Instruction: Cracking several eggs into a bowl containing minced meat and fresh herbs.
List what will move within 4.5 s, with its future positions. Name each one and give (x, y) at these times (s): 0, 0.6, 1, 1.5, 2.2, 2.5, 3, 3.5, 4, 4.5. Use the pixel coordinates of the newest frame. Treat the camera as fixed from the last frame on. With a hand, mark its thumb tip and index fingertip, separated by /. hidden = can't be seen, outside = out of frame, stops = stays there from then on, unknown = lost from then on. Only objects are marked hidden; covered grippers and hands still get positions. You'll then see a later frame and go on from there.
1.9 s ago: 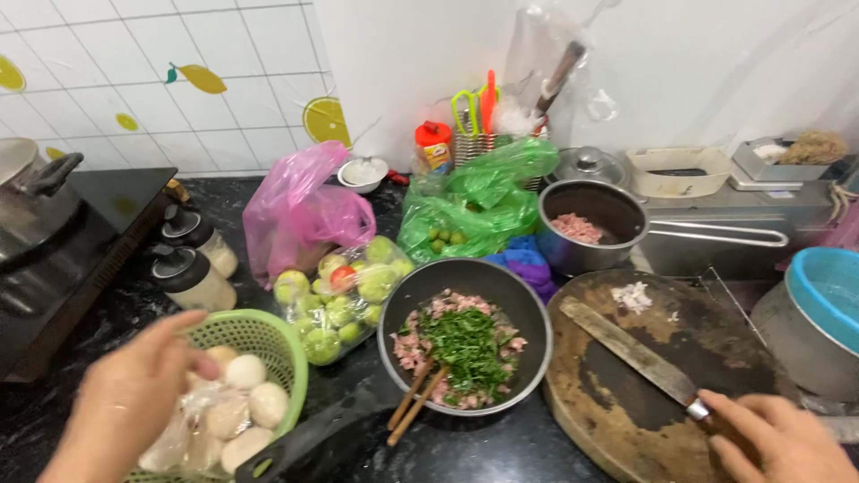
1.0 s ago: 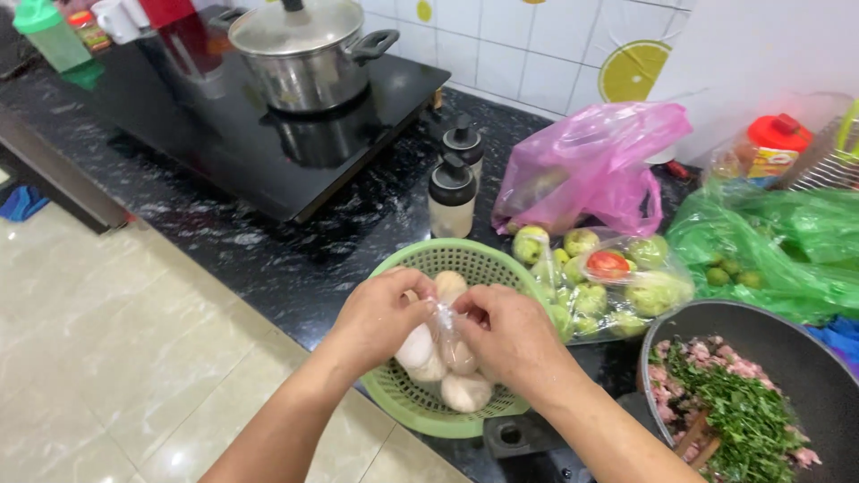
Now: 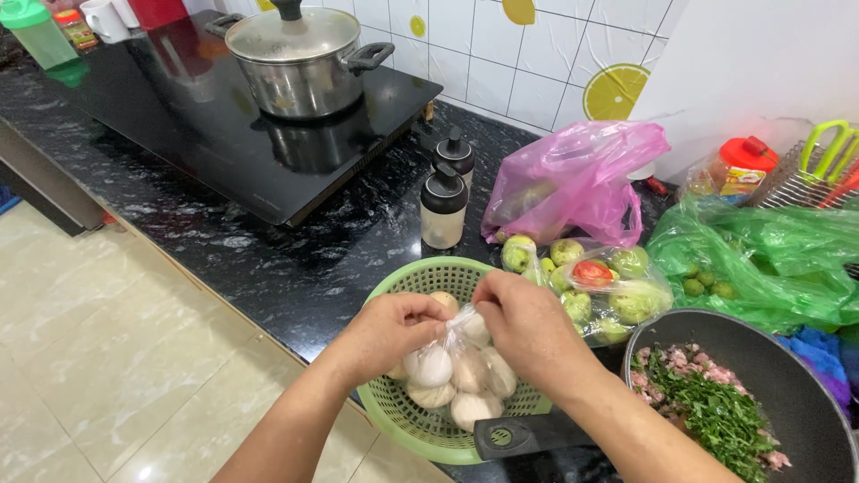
clear plastic bag of eggs: (454, 356) (441, 342) (441, 352) (442, 355) (428, 352) (437, 355) (440, 369) (443, 359) (426, 360) (480, 370)
white egg: (429, 365) (429, 365) (429, 365) (429, 365) (429, 365) (429, 365) (422, 355) (417, 348) (420, 278) (615, 268)
left hand: (445, 330)/(452, 326) (436, 313)/(440, 300) (374, 268)/(377, 261) (382, 345)/(365, 356) (374, 312)/(351, 310) (425, 335)/(401, 339) (456, 359)/(457, 346) (414, 369)/(409, 325) (404, 242)/(423, 260) (590, 258)/(593, 255)
right hand: (481, 306)/(483, 300) (455, 354)/(460, 311) (509, 360)/(496, 336) (511, 400)/(503, 403) (486, 374)/(475, 351) (486, 381)/(471, 349) (484, 376)/(475, 363) (495, 377)/(463, 351) (495, 375)/(477, 355) (766, 418)/(762, 364)

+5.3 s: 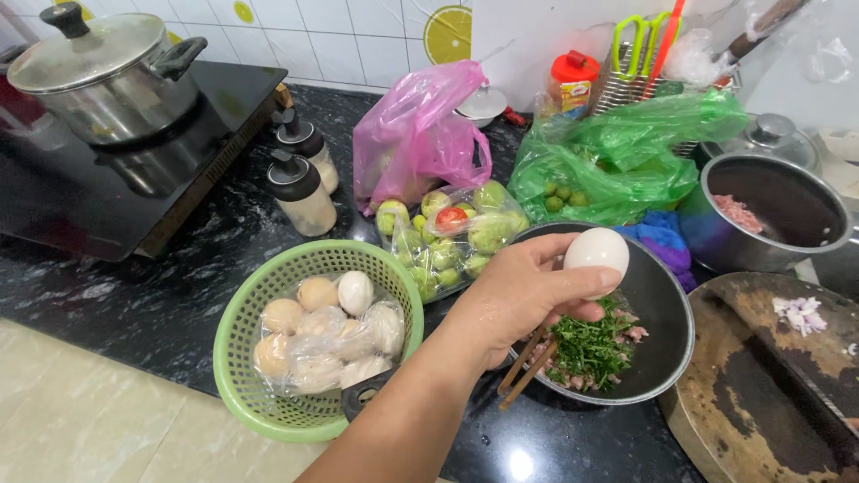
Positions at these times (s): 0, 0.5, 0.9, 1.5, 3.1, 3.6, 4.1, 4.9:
white egg: (596, 258) (613, 244) (611, 214) (592, 205) (598, 262) (601, 274) (599, 275) (593, 263)
large knife with wooden handle: (795, 376) (761, 338) (757, 299) (698, 298) hidden (766, 361) stops
left hand: (610, 279)/(610, 252) (623, 270)/(624, 235) (614, 241)/(610, 198) (600, 231)/(589, 185) (598, 290)/(601, 246) (595, 297)/(597, 246) (598, 298)/(595, 255) (587, 298)/(594, 248)

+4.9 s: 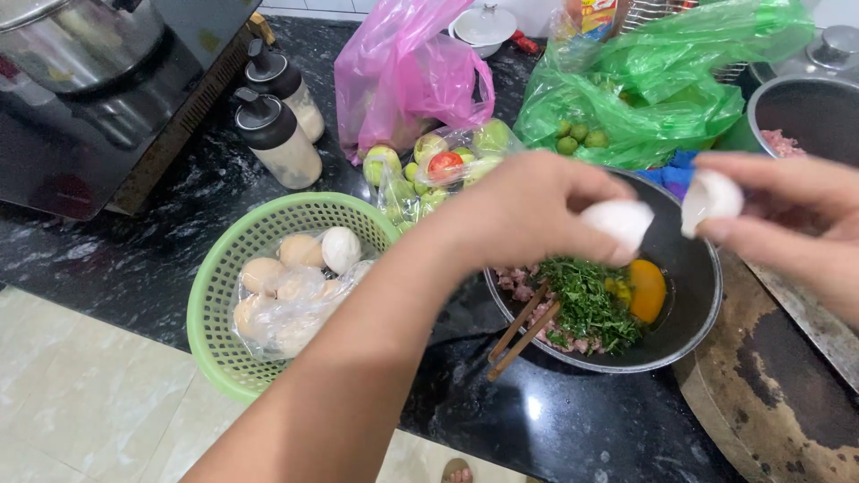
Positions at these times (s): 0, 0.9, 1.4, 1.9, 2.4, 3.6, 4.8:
white egg: (617, 225) (692, 102) (708, 92) (677, 108) (647, 161) (631, 108) (645, 104)
left hand: (608, 267)/(620, 207) (668, 150)/(702, 42) (693, 130)/(746, 17) (685, 133)/(753, 55) (635, 194)/(685, 124) (610, 151)/(643, 56) (643, 135)/(641, 60)
right hand: (700, 243)/(689, 184) (732, 245)/(751, 168) (717, 249)/(757, 94) (670, 239)/(674, 125) (640, 260)/(646, 181) (718, 186)/(724, 114) (704, 154)/(730, 35)

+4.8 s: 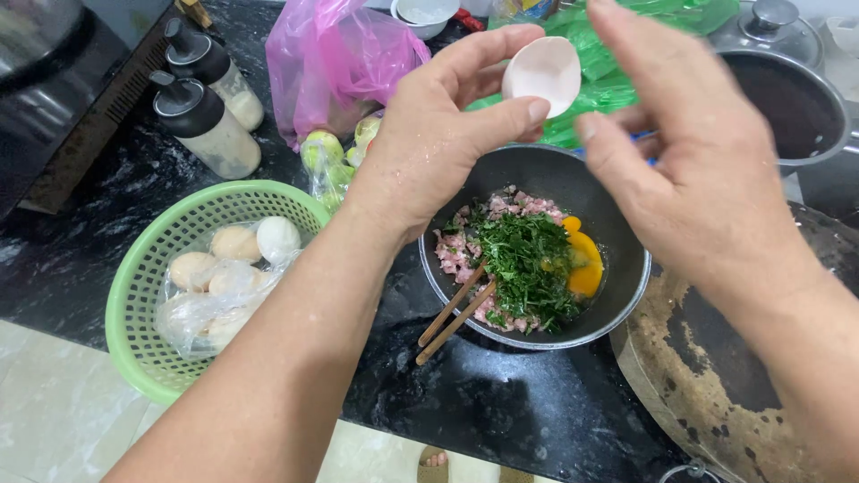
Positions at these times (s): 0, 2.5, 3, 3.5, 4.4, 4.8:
clear plastic bag of eggs: (221, 288) (221, 288) (221, 288) (221, 288) (221, 288) (185, 324)
left hand: (539, 108)/(539, 33) (585, 205)/(572, 148) (499, 169)/(489, 127) (201, 205)/(198, 183) (132, 236)/(134, 220) (53, 244)/(73, 238)

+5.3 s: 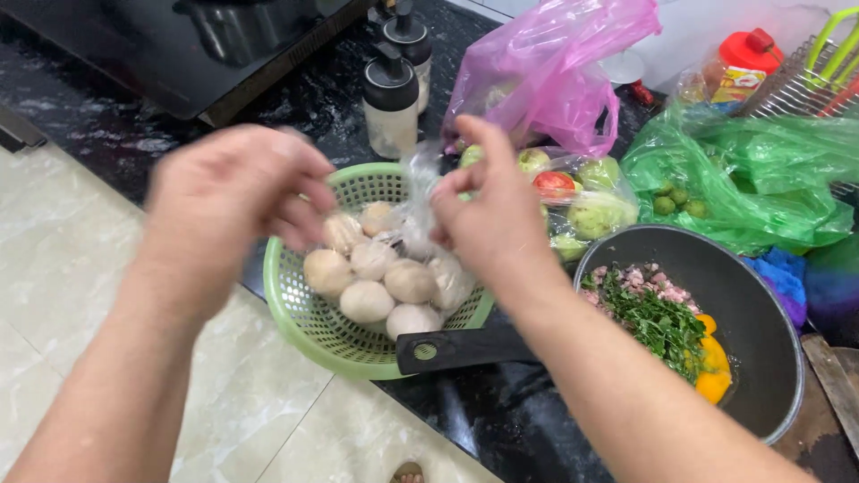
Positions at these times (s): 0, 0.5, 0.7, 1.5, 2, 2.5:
clear plastic bag of eggs: (389, 262) (399, 270) (382, 273) (365, 271) (379, 266) (379, 269)
left hand: (299, 153)/(324, 177) (369, 234)/(386, 218) (350, 286)/(363, 250) (323, 223)/(326, 215) (341, 223)/(348, 188) (336, 252)/(347, 243)
right hand: (431, 204)/(449, 121) (444, 231)/(458, 151) (440, 259)/(441, 180) (416, 304)/(424, 203) (402, 296)/(413, 183) (418, 307)/(433, 203)

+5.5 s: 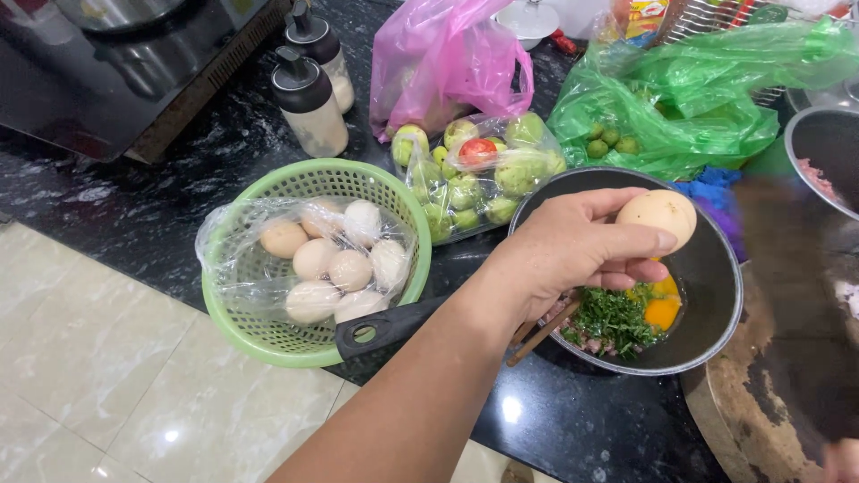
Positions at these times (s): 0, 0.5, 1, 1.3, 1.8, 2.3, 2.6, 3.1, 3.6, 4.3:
light brown egg: (656, 221) (649, 215) (644, 230) (657, 242) (644, 226) (648, 222) (643, 223) (635, 230) (637, 228) (632, 217)
large knife with wooden handle: hidden hidden (759, 304) (738, 289) (738, 289) hidden hidden hidden hidden hidden
left hand: (667, 239)/(672, 210) (659, 230)/(665, 203) (648, 251)/(640, 211) (653, 262)/(662, 214) (653, 256)/(639, 196) (637, 250)/(638, 192) (638, 250)/(634, 195) (626, 258)/(621, 202) (630, 238)/(628, 221) (626, 237)/(619, 208)

